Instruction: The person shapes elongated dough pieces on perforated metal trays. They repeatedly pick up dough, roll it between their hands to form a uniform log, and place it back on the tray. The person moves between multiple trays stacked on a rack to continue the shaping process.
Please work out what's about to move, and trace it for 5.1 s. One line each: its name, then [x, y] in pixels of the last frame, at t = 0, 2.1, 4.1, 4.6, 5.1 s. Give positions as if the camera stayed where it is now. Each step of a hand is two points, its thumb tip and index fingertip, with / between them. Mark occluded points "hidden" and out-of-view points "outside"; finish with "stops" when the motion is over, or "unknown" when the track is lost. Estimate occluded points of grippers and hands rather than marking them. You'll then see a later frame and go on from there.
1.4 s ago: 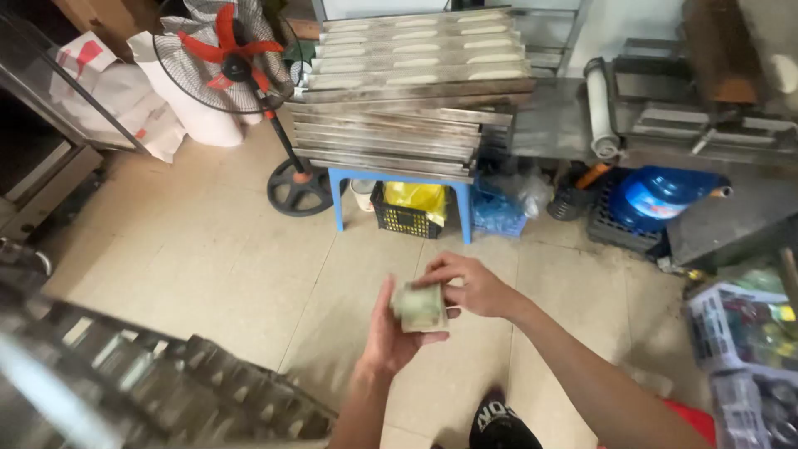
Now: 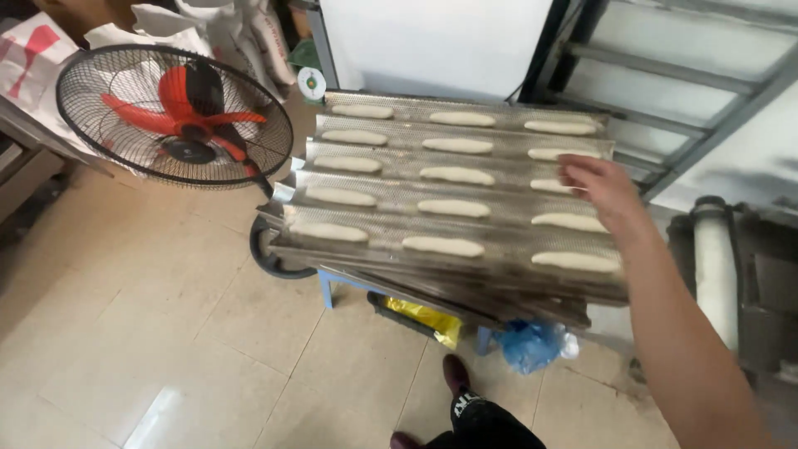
perforated metal baguette tray: [451, 181] outside hidden hidden hidden
perforated metal baguette tray: hidden hidden [443, 200] [452, 185] [462, 190]
left hand: [369, 415]/[379, 405] outside outside/[270, 445] [317, 178]/[311, 174] [312, 156]/[320, 185]
right hand: [567, 171]/[561, 160] [364, 273]/[343, 258] [359, 261]/[359, 262] [592, 201]/[604, 216] [612, 197]/[615, 217]

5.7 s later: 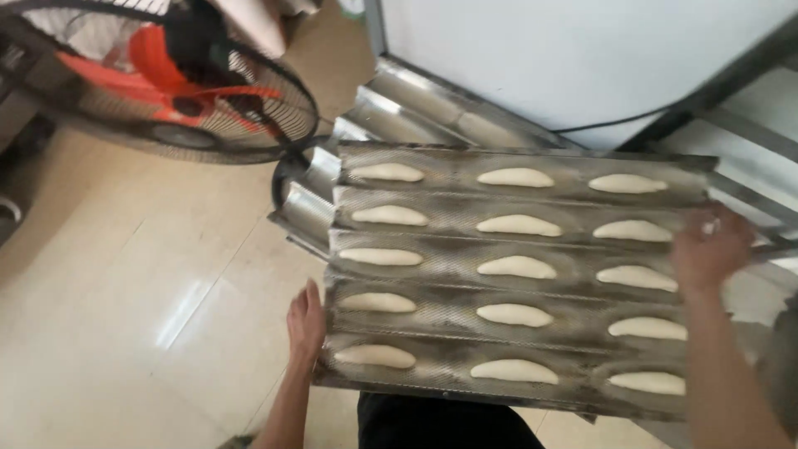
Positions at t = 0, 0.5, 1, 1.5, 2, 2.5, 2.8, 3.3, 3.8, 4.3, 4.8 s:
dough log: [387, 172] [362, 167] [384, 164] [395, 164] stops
dough log: [389, 216] [389, 216] [389, 216] [389, 216] [374, 210] [391, 208] [385, 203] [386, 208] stops
dough log: [377, 303] [377, 303] [377, 303] [377, 303] [377, 303] [377, 303] [377, 303] [377, 303] [377, 303] [377, 303] [353, 299]
left hand: [309, 280]/[317, 284] [354, 156]/[353, 152] [386, 157]/[382, 153] [376, 158]/[371, 154] [349, 166]/[347, 171] [388, 203]/[384, 195] [364, 190]/[367, 186] [348, 201]/[336, 196] [367, 240]/[369, 242] [360, 240]/[360, 234] [338, 261]/[333, 256]
right hand: [686, 209]/[696, 204] [364, 176]/[368, 166] [391, 171]/[391, 154] [408, 168]/[409, 156] [365, 210]/[364, 200] [393, 220]/[396, 202] [391, 207]/[389, 190] [393, 224]/[394, 214] [381, 262]/[380, 246] [394, 257]/[393, 242] [349, 305]/[347, 295]

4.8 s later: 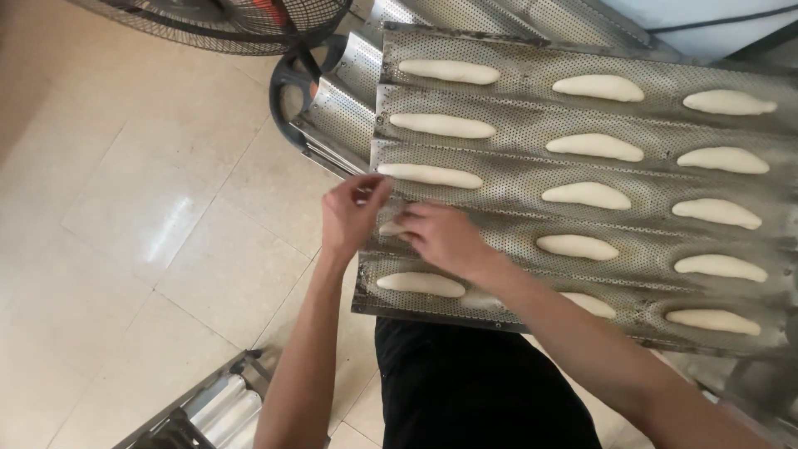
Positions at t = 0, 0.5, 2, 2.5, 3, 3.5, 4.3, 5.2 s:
dough log: [399, 228] [424, 228] stops
left hand: [392, 184]/[384, 177] [426, 231]/[420, 217] [421, 290]/[414, 282] [402, 296]/[400, 277] [385, 280]/[368, 265] [507, 187]/[494, 176] [632, 79]/[612, 68] [596, 93]/[575, 94]
right hand: [402, 235]/[399, 224] [440, 244]/[439, 220] [437, 307]/[434, 280] [458, 310]/[455, 289] [480, 306]/[478, 288] [610, 139]/[606, 124] [623, 98]/[623, 74] [603, 139]/[597, 130]

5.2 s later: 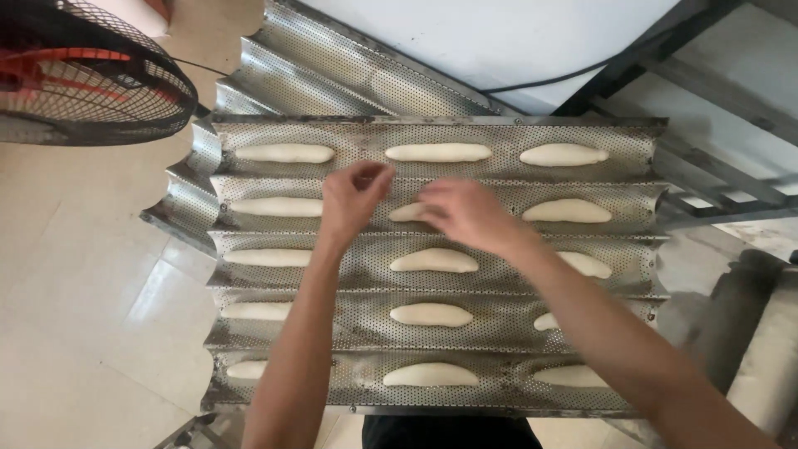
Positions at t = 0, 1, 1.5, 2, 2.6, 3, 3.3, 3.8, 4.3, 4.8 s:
dough log: [414, 212] [436, 210] stops
dough log: [434, 261] [434, 261] [405, 265] [437, 260] [428, 261] stops
dough log: [430, 314] [430, 314] [430, 314] [430, 314] [430, 314] [410, 316] [424, 321] [437, 323] [429, 316] [427, 323]
left hand: [401, 172]/[391, 171] [411, 214]/[396, 204] [402, 250]/[397, 235] [441, 273]/[432, 255] [392, 268]/[377, 255] [398, 292]/[384, 278] [422, 321]/[427, 320] [428, 345]/[421, 314] [391, 324]/[383, 310] [386, 327]/[384, 318]
right hand: [423, 213]/[419, 203] [466, 224]/[461, 208] [414, 279]/[406, 267] [452, 279]/[449, 254] [477, 275]/[474, 262] [417, 333]/[408, 313] [418, 342]/[414, 320] [456, 347]/[443, 313] [474, 336]/[470, 321] [456, 358]/[453, 344]

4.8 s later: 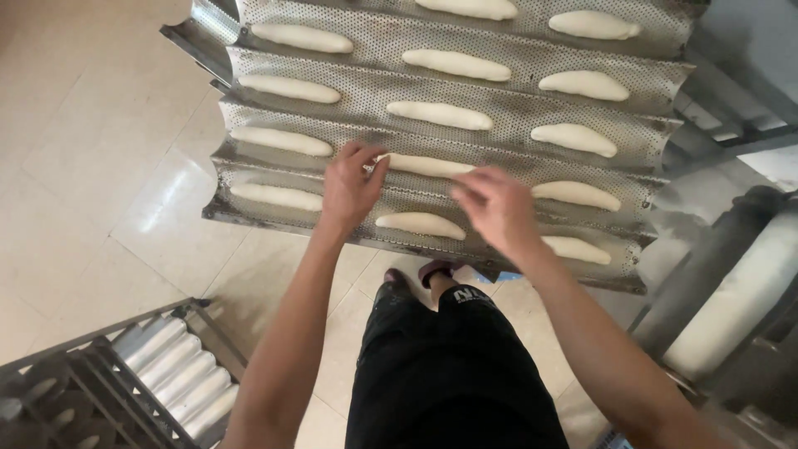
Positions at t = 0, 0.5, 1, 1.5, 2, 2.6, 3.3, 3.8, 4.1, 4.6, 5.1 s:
dough log: [420, 224] [412, 220] [423, 218] [414, 221] [414, 197] stops
dough log: [595, 25] [595, 25] [595, 25] [595, 25] [595, 25] [599, 14] [617, 22] [625, 21] [641, 22] [622, 16] [621, 20]
dough log: [583, 85] [583, 85] [583, 85] [583, 85] [583, 85] [583, 85] [583, 85] [583, 85] [583, 85] [583, 85] [553, 74]
left hand: [387, 162]/[387, 154] [407, 205]/[409, 219] [400, 220]/[405, 201] [382, 216]/[362, 201] [470, 114]/[460, 109] outside/[588, 3] [569, 18]/[563, 10] [592, 14]/[594, 6] [600, 31]/[601, 21] [606, 8]/outside [571, 47]/[567, 42]
right hand: [450, 195]/[449, 181] [403, 243]/[407, 219] [435, 231]/[437, 204] [448, 238]/[449, 223] [571, 76]/[575, 62] [611, 17]/outside [669, 25]/[673, 5] [681, 27]/[691, 9] [708, 13]/[707, 16] [669, 29]/[674, 23] [571, 78]/[569, 68]

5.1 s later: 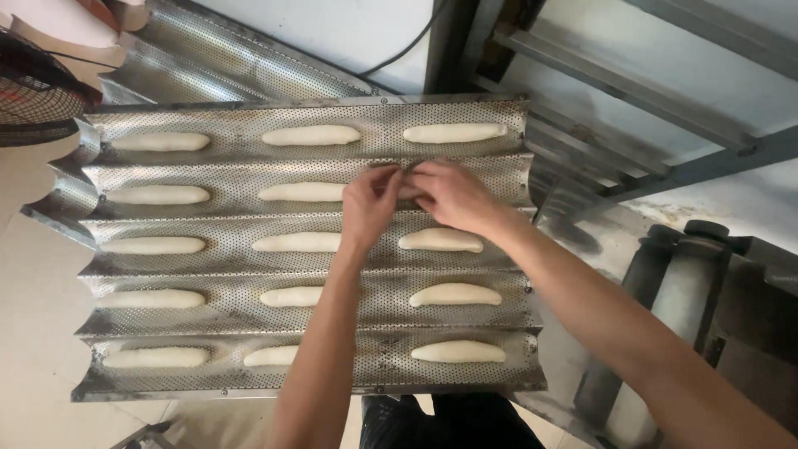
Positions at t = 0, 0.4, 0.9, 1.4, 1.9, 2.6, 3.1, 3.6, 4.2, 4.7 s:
dough log: [410, 190] [446, 189] [464, 181] [458, 186] stops
dough log: [440, 239] [440, 239] [440, 239] [440, 239] [440, 243] [459, 239] [461, 233] [460, 244] stops
dough log: [455, 294] [455, 294] [455, 294] [455, 294] [455, 294] [455, 294] [455, 294] [432, 300] [466, 289] [459, 284]
left hand: [406, 176]/[405, 168] [449, 189]/[440, 183] [430, 179]/[432, 164] [414, 192]/[410, 185] [438, 227]/[443, 237] [438, 249]/[435, 235] [419, 241]/[413, 231] [432, 291]/[434, 289] [459, 318]/[455, 293] [420, 296]/[417, 287]
right hand: [417, 199]/[414, 190] [452, 203]/[449, 183] [499, 190]/[493, 171] [500, 197]/[498, 183] [434, 261]/[429, 238] [488, 253]/[488, 231] [508, 241]/[504, 227] [431, 311]/[429, 301] [482, 321]/[474, 292] [506, 309]/[503, 293]

